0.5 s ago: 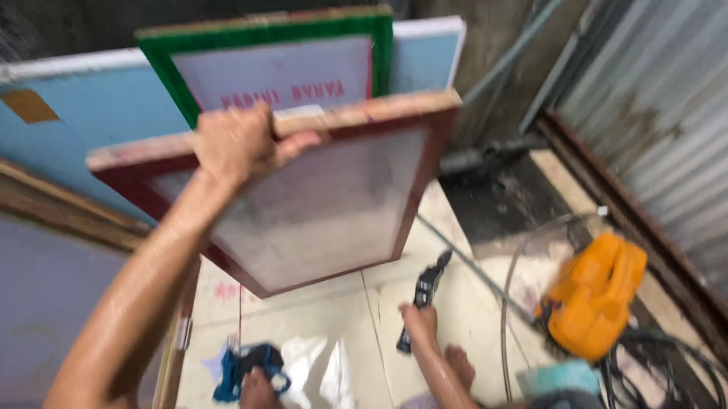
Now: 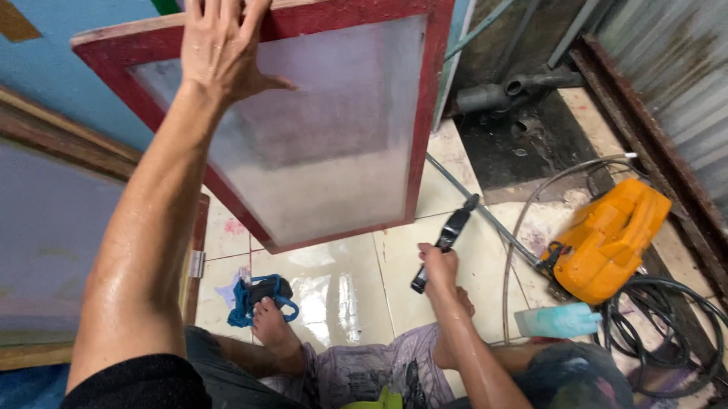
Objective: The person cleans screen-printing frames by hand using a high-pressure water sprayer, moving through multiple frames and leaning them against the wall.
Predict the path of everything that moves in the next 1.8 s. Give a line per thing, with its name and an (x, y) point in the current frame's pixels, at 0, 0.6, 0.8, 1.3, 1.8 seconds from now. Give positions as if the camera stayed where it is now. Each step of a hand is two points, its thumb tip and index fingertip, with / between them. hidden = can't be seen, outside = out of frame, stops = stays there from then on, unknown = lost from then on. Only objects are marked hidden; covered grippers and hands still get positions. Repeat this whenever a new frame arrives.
red screen-printing frame: (309, 131) (408, 235) (319, 197) (295, 141) (310, 146)
black pressure washer spray gun: (447, 239) (490, 246) (474, 256) (466, 252) (460, 249)
left hand: (288, 91)/outside (347, 288)/(311, 256) (316, 179)/(261, 158) (240, 9)/(213, 43) (296, 65)/(225, 46)
right hand: (422, 249)/(422, 248) (469, 236)/(473, 241) (457, 242)/(463, 245) (446, 246)/(451, 248) (439, 244)/(441, 247)

